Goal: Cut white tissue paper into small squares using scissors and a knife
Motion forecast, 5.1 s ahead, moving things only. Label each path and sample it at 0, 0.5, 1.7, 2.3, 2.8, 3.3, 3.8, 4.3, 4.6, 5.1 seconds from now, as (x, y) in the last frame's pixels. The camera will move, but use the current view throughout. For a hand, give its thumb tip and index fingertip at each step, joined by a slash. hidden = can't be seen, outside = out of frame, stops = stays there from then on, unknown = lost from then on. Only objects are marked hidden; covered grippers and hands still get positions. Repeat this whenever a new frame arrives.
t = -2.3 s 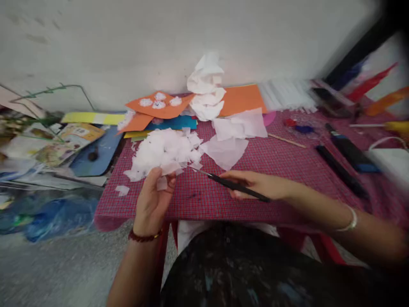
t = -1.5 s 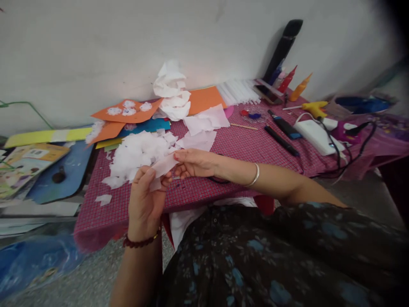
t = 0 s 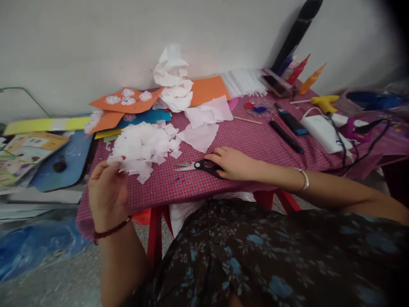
black-handled scissors: (204, 165) (189, 165) (180, 161) (180, 159) (180, 149) (178, 159) (178, 159) (179, 151) (181, 156) (180, 158)
narrow white tissue strip: (124, 165) (136, 165) (144, 163) (146, 162) (140, 168) (141, 167) (147, 168) (142, 166) (143, 164) (151, 166)
left hand: (121, 164)/(114, 165) (137, 164)/(134, 156) (147, 162)/(138, 147) (146, 161)/(139, 149) (142, 162)/(138, 164) (142, 164)/(138, 165) (151, 163)/(147, 165) (144, 163)/(141, 164) (143, 160)/(140, 161) (154, 161)/(151, 163)
right hand: (217, 171)/(206, 160) (195, 178)/(184, 169) (185, 174)/(176, 167) (184, 173)/(177, 167) (186, 161)/(179, 162) (188, 167)/(179, 169) (185, 170)/(178, 168) (185, 162)/(182, 164) (187, 166)/(184, 167) (186, 168)/(182, 169)

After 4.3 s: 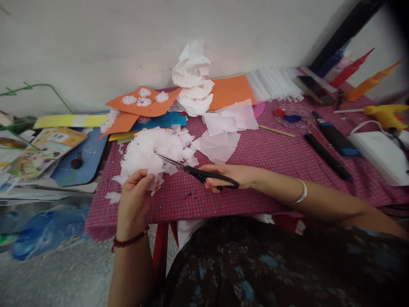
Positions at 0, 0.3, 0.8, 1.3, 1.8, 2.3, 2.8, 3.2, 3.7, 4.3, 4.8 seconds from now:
narrow white tissue strip: (152, 179) (154, 177) (162, 180) (152, 178) (155, 178) (143, 168) (154, 172) (161, 178) (163, 175) (166, 172) (156, 165)
left hand: (155, 176)/(152, 176) (154, 172)/(150, 172) (166, 174)/(162, 176) (152, 168)/(150, 172) (157, 171)/(157, 172) (149, 171)/(148, 172) (155, 170)/(151, 164) (162, 173)/(159, 164) (160, 170)/(159, 161) (164, 170)/(162, 172) (160, 170)/(147, 163)
right hand: (202, 185)/(196, 180) (204, 190)/(198, 184) (202, 191)/(195, 185) (203, 186)/(200, 183) (208, 178)/(194, 190) (214, 183)/(203, 188) (210, 186)/(201, 182) (208, 192)/(198, 184) (206, 186)/(202, 184) (205, 182)/(206, 181) (208, 184)/(198, 177)

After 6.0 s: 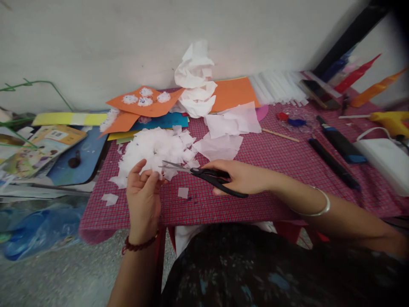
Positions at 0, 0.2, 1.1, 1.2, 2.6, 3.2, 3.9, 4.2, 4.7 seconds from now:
black-handled scissors: (203, 175) (201, 182) (203, 178) (201, 181) (258, 142) (260, 138) (279, 150) (291, 165) (298, 167)
narrow white tissue strip: (157, 172) (161, 175) (163, 174) (170, 175) hidden hidden hidden hidden hidden
white tissue sheet: (220, 148) (220, 148) (220, 148) (220, 148) (220, 148) (220, 148) (238, 167) (240, 176) (231, 171)
left hand: (159, 171)/(146, 161) (165, 172)/(150, 161) (163, 172)/(161, 165) (173, 174)/(167, 166) (183, 141)/(185, 131) (181, 149)/(188, 140) (237, 192)/(236, 192) (231, 198)/(241, 195) (217, 172)/(216, 168)
right hand: (210, 195)/(199, 173) (209, 200)/(198, 183) (211, 192)/(198, 173) (213, 190)/(199, 174) (261, 154)/(250, 143) (264, 151)/(253, 138) (289, 162)/(278, 148) (301, 178)/(295, 160) (277, 190)/(271, 154)

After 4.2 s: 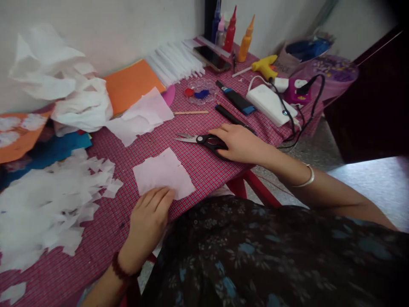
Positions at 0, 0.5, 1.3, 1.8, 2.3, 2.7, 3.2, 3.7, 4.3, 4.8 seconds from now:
white tissue sheet: (164, 176) (143, 181) (168, 186) (166, 188) (163, 192) (169, 186) (165, 184) (167, 181) (167, 179) (167, 176)
left hand: (165, 201)/(174, 192) (124, 192)/(125, 187) (148, 206)/(142, 183) unknown
right hand: (217, 148)/(209, 135) (198, 172)/(172, 145) (201, 190)/(195, 195) (202, 169)/(176, 165) (190, 200)/(182, 203) (195, 195)/(193, 198) (191, 176)/(179, 162) (192, 177)/(187, 179) (189, 174)/(185, 176) (191, 173)/(188, 175)

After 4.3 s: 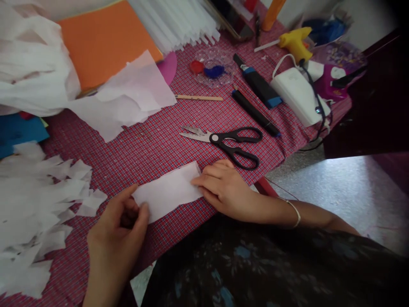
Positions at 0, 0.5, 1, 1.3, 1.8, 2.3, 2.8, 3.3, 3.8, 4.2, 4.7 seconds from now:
black-handled scissors: (223, 141) (223, 141) (223, 141) (223, 141) (223, 141) (217, 142) (219, 137) (169, 152) (127, 157) (134, 172) (126, 175)
white tissue sheet: (169, 192) (169, 186) (169, 191) (172, 188) (170, 208) (116, 189) (44, 163) outside outside outside outside
left hand: (142, 204)/(134, 187) (192, 218)/(187, 194) (191, 217)/(187, 194) (191, 218)/(193, 198) (166, 220)/(148, 198) unknown
right hand: (198, 185)/(192, 186) (200, 182)/(194, 183) (178, 176)/(171, 167) (172, 180)/(167, 173) (175, 189)/(169, 193) (215, 155)/(205, 144) (234, 151)/(223, 134) (176, 200)/(136, 155) (121, 205)/(99, 164) (126, 211)/(108, 179) (117, 213)/(106, 185)

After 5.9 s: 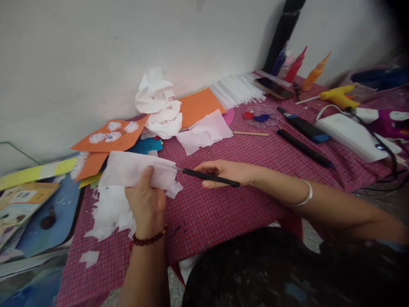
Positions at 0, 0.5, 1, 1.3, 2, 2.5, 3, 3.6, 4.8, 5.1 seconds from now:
white tissue sheet: (139, 171) (141, 171) (150, 171) (157, 170) (158, 170) (158, 173) (166, 173) (170, 175) (172, 176) (174, 178)
left hand: (153, 166)/(139, 161) (153, 165)/(139, 161) (156, 164)/(142, 158) (167, 163)/(154, 160) (155, 164)/(148, 158) (150, 164)/(142, 160) (162, 163)/(156, 157) (162, 162)/(157, 159) (167, 163)/(161, 159) (172, 164)/(166, 161)
right hand: (197, 189)/(189, 179) (198, 189)/(190, 178) (198, 190)/(193, 182) (197, 187)/(194, 181) (195, 190)/(190, 179) (197, 197)/(191, 184) (195, 188)/(194, 182) (196, 189)/(192, 182) (196, 187)/(197, 184) (196, 186)/(200, 184)

